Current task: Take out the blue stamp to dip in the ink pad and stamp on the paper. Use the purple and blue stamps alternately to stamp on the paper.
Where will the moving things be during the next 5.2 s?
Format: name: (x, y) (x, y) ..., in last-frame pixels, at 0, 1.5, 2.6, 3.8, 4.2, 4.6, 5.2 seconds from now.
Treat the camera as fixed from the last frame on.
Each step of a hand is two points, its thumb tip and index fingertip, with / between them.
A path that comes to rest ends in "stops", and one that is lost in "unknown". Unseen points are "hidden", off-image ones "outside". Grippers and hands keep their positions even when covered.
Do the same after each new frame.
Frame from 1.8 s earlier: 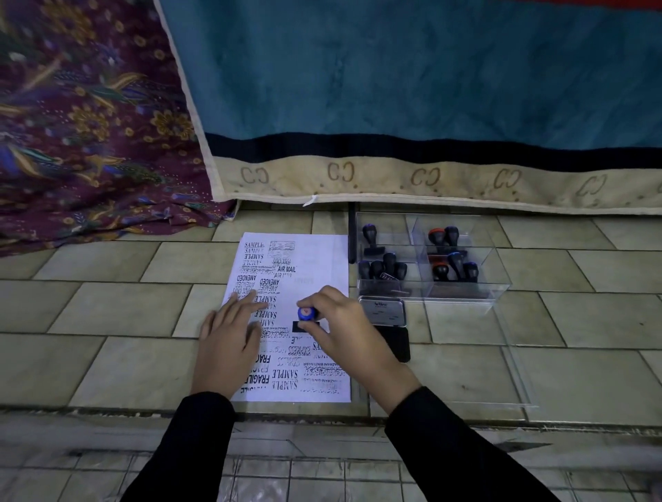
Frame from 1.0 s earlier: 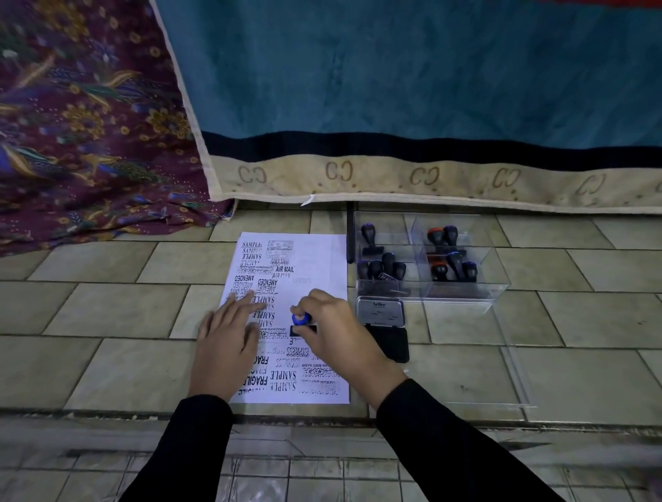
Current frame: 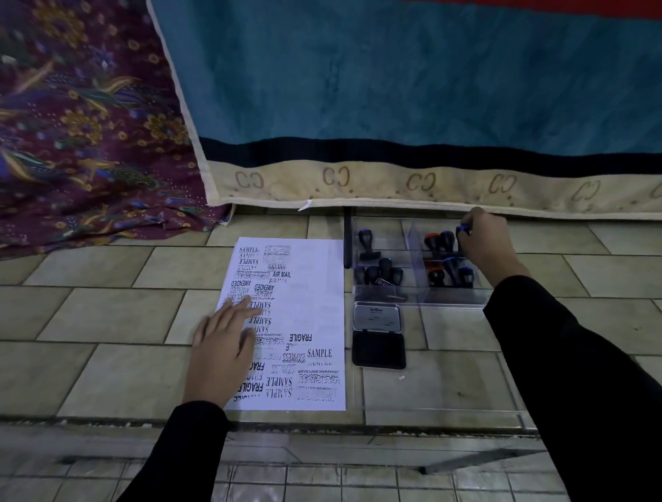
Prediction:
large purple-topped rubber stamp: (366, 243) (369, 232) (382, 334) (277, 313) (284, 308) (371, 309) (381, 340)
right hand: (464, 230)/(467, 224) (367, 228)/(370, 213) (373, 343)/(374, 323) (273, 312)/(276, 294) (281, 304)/(283, 279) (368, 310)/(367, 283) (372, 345)/(372, 322)

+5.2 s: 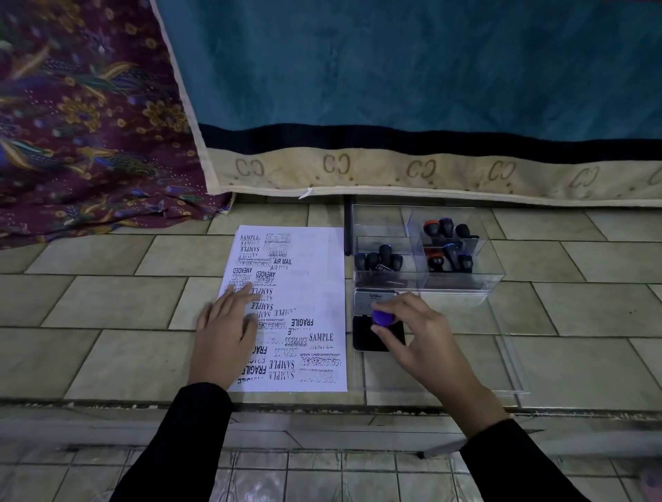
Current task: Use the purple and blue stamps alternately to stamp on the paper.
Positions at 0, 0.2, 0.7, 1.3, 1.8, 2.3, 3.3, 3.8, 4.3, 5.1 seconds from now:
large purple-topped rubber stamp: (382, 321) (382, 320) (361, 308) (283, 288) (285, 292) (293, 276) (450, 220) stops
light blue-topped rubber stamp: (386, 255) (386, 255) (386, 255) (386, 255) (386, 255) (386, 255) (386, 255) (387, 251) (389, 248) (393, 243)
right hand: (373, 328)/(373, 306) (373, 328)/(371, 307) (349, 312)/(352, 293) (278, 288)/(278, 271) (280, 295)/(281, 281) (287, 280)/(286, 261) (455, 215)/(461, 210) (378, 242)/(389, 241) (388, 249)/(392, 240) (385, 245)/(386, 231)

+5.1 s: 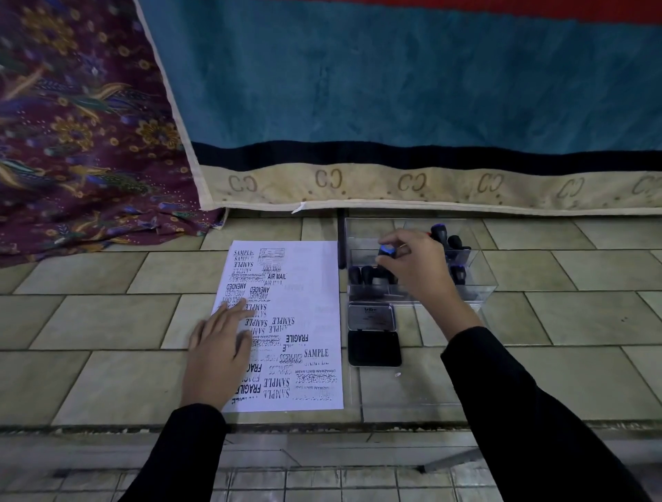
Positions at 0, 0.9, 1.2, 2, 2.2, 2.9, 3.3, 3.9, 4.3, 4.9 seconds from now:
light blue-topped rubber stamp: (386, 257) (371, 336) (321, 304) (277, 301) (293, 290) (376, 336) (375, 336) (283, 291) (276, 298) (275, 302)
left hand: (245, 333)/(257, 314) (247, 332)/(254, 312) (248, 332)/(254, 311) (276, 348)/(254, 304) (277, 351)/(254, 305) (277, 353)/(255, 306) (275, 353)/(251, 305) (276, 345)/(243, 301) stops
right hand: (378, 258)/(379, 244) (368, 345)/(361, 321) (321, 309)/(318, 287) (277, 297)/(274, 289) (290, 287)/(290, 275) (372, 342)/(374, 332) (370, 341)/(373, 334) (280, 287)/(281, 278) (275, 295)/(276, 289) (279, 298)/(279, 300)

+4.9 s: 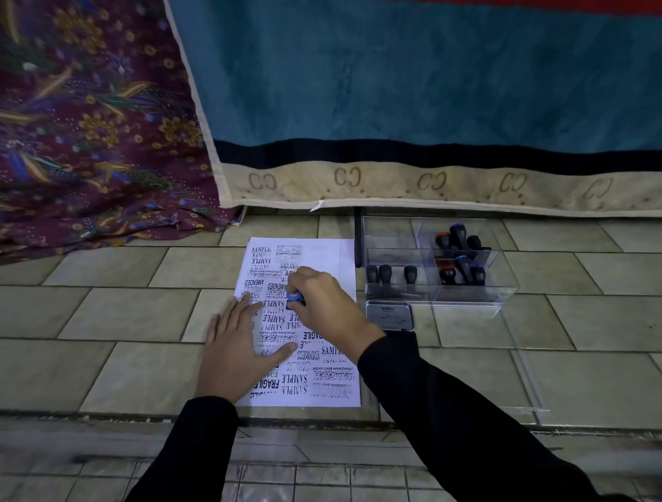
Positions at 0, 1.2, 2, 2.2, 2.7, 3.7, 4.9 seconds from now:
light blue-topped rubber stamp: (294, 299) (392, 227) (380, 245) stops
light blue-topped rubber stamp: (385, 274) (385, 274) (385, 274) (384, 272) (394, 258) (393, 333) (297, 287)
right hand: (298, 296)/(298, 297) (390, 223)/(392, 216) (394, 230)/(390, 236) (387, 261)/(387, 260) (389, 259)/(391, 246) (385, 341)/(383, 320) (295, 284)/(294, 275)

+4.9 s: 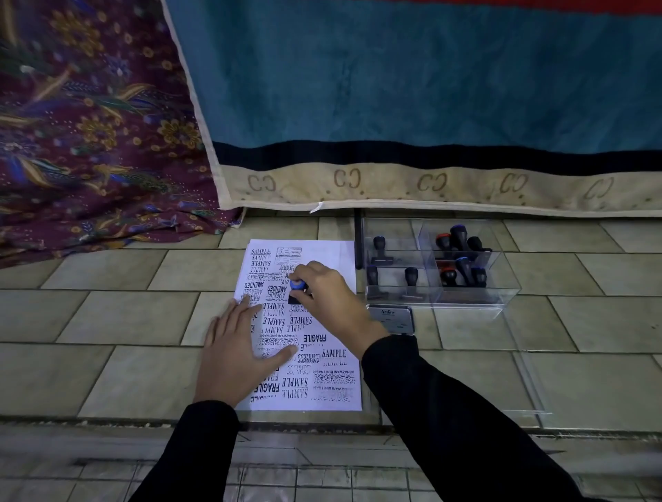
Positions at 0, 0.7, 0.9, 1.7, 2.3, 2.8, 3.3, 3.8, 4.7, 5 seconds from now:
light blue-topped rubber stamp: (297, 290) (402, 320) (403, 335) (395, 340) (295, 280) (297, 281) (349, 229) (403, 237) (402, 246) (402, 246)
small purple-topped rubber stamp: (372, 276) (372, 276) (372, 276) (372, 276) (372, 276) (372, 276) (372, 276) (372, 276) (374, 269) (390, 259)
right hand: (295, 287)/(294, 278) (397, 321)/(397, 305) (396, 338)/(396, 323) (385, 344)/(388, 333) (292, 277)/(293, 268) (295, 278)/(296, 274) (349, 228)/(350, 215) (402, 233)/(402, 229) (370, 274)/(371, 270) (387, 258)/(390, 243)

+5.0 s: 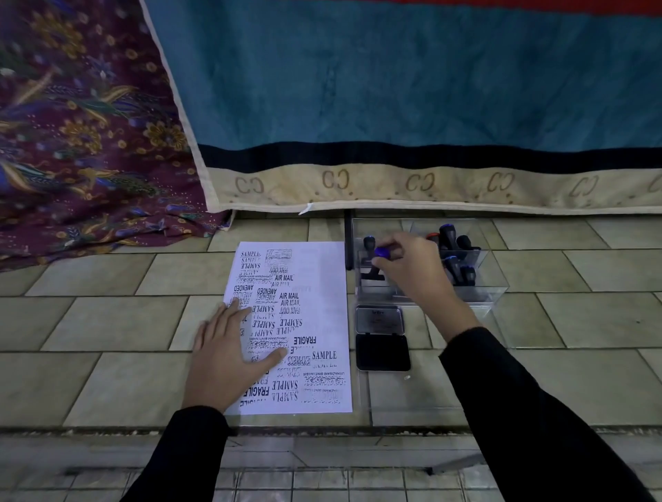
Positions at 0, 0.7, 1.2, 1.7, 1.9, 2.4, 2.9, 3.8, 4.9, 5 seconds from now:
small purple-topped rubber stamp: (379, 259) (386, 341) (385, 344) (311, 275) (297, 271) (290, 276) (353, 293) (384, 331) (293, 275) (292, 276)
right hand: (376, 258)/(378, 244) (377, 347)/(381, 332) (379, 356)/(382, 338) (310, 275)/(310, 260) (296, 270)/(294, 258) (289, 275)/(287, 265) (348, 293)/(349, 278) (376, 338)/(380, 328) (292, 273)/(288, 264) (291, 274)/(287, 265)

